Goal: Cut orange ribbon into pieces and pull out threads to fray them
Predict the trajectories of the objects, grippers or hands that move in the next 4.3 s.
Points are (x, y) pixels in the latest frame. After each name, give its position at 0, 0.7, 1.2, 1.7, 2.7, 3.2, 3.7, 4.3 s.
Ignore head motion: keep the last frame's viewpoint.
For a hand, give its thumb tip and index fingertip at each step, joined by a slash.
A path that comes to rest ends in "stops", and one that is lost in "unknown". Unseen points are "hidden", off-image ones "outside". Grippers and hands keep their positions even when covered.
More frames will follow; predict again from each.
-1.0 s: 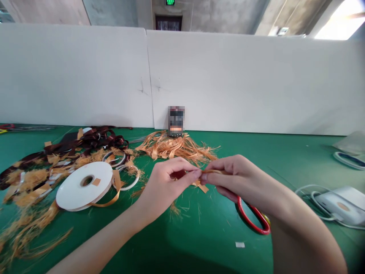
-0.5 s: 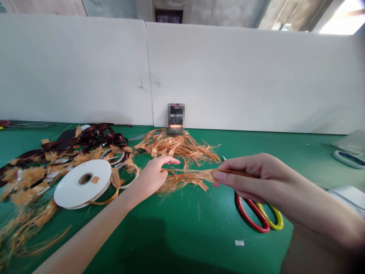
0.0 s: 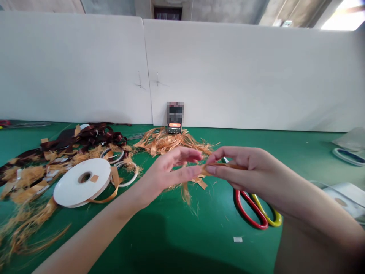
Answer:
frayed orange ribbon piece: (204, 167) (202, 164) (210, 162) (217, 153) (205, 158) (200, 165) (181, 180) (182, 176)
left hand: (199, 166)/(201, 155) (190, 161)/(185, 168) (166, 167)/(159, 188) (161, 181)/(161, 197) (175, 168)/(176, 180) (154, 174)/(152, 183) (150, 178)/(155, 171) (179, 179)/(179, 181)
right hand: (206, 168)/(210, 173) (204, 159)/(217, 171) (235, 146)/(240, 155) (241, 140)/(239, 145) (223, 149)/(235, 170) (225, 153)/(230, 164) (202, 172)/(199, 178) (211, 164)/(214, 166)

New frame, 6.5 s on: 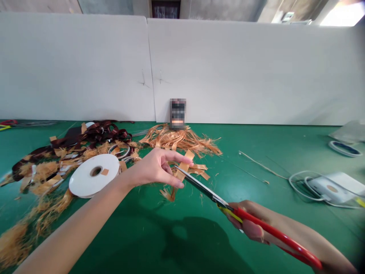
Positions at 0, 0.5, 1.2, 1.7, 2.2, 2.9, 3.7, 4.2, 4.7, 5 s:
red and yellow scissors: (237, 213) (236, 210) (235, 190) (242, 180) (245, 185) stops
frayed orange ribbon piece: (180, 174) (181, 177) (168, 166) (167, 170) (179, 175) (181, 167) (158, 160) (195, 171) (196, 170) (191, 170)
bundle of frayed orange ribbons: (197, 170) (197, 170) (197, 170) (197, 170) (197, 170) (197, 170) (197, 170) (197, 170) (196, 176) (189, 176)
left hand: (184, 188)/(193, 165) (184, 192)/(193, 171) (170, 154)/(167, 131) (170, 157)/(171, 150) (194, 182)/(190, 177) (165, 163)/(163, 165) (155, 142)/(159, 142) (191, 175)/(194, 171) (192, 181)/(194, 170) (186, 185)/(181, 166)
right hand: (239, 226)/(242, 234) (247, 232)/(248, 235) (226, 194)/(236, 205) (238, 184)/(250, 194) (187, 175)/(191, 169) (201, 176)/(205, 175) (213, 170)/(217, 169) (201, 173)/(197, 172) (203, 176)/(204, 170) (205, 175)/(205, 171)

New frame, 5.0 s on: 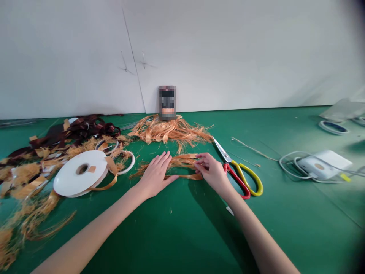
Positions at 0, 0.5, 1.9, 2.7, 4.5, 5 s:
white spool of orange ribbon: (81, 172) (81, 172) (81, 172) (77, 176) (98, 169) (98, 169)
left hand: (178, 175)/(172, 157) (175, 168)/(175, 170) (137, 166)/(136, 154) (112, 212)/(126, 210) (151, 209)/(158, 191) (146, 203)/(150, 193)
right hand: (196, 164)/(196, 159) (190, 172)/(189, 171) (218, 156)/(217, 149) (155, 213)/(150, 189) unknown

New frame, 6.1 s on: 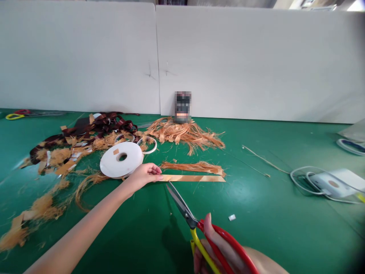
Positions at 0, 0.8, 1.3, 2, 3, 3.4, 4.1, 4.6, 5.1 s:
red and yellow scissors: (197, 228) hidden hidden (242, 174) (230, 143) stops
orange satin ribbon strip: (195, 178) (197, 180) (196, 178) (194, 179) (194, 156) (203, 165) (198, 163) (196, 156) (196, 158)
left hand: (165, 178)/(160, 174) (167, 185)/(161, 182) (163, 180)/(157, 179) (142, 169)/(146, 168) (193, 151)/(193, 144) (194, 144)/(189, 132) (192, 137)/(189, 132) (199, 141)/(193, 147) (201, 145)/(195, 150)

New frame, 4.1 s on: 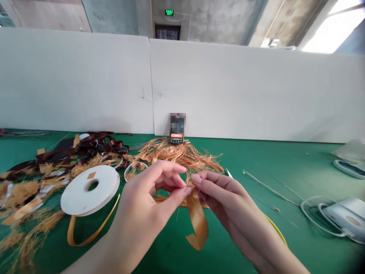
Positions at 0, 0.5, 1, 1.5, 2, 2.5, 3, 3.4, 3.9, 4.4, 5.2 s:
orange satin ribbon strip: (197, 215) (193, 202) (194, 203) (196, 207) (196, 206) (196, 212) (181, 210) (181, 206) (179, 204) (185, 198) (182, 203)
left hand: (188, 185)/(184, 176) (198, 192)/(189, 196) (200, 193)/(192, 198) (202, 196)/(194, 199) (203, 195)/(194, 200) (204, 198)/(194, 202) (202, 191)/(196, 194) (197, 186)/(190, 194) (197, 186)/(187, 194) (199, 183)/(192, 187) (197, 188)/(190, 181)
right hand: (192, 176)/(193, 189) (196, 172)/(192, 177) (202, 173)/(202, 161) (200, 177)/(203, 161) (205, 173)/(207, 158) (197, 186)/(200, 165) (196, 182)/(198, 168) (205, 171)/(209, 160) (220, 162)/(225, 151) (199, 185)/(203, 164) (203, 184)/(206, 170)

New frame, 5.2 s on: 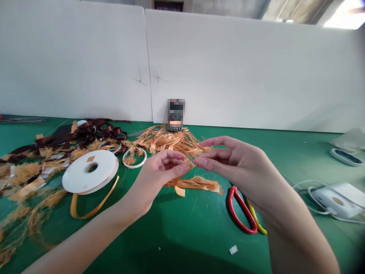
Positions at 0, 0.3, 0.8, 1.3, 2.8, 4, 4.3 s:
orange satin ribbon strip: (177, 180) (183, 170) (169, 185) (171, 180) (168, 197) (166, 192) (165, 193)
left hand: (191, 164)/(185, 159) (191, 167)/(186, 160) (189, 169)/(185, 162) (189, 169)/(184, 162) (180, 178)/(175, 169) (179, 186)/(175, 180) (177, 184)/(174, 180)
right hand: (196, 158)/(200, 148) (197, 166)/(199, 151) (199, 163)/(208, 154) (206, 150)/(214, 145) (207, 167)/(218, 164) (196, 178)/(198, 190) (196, 176)/(195, 186)

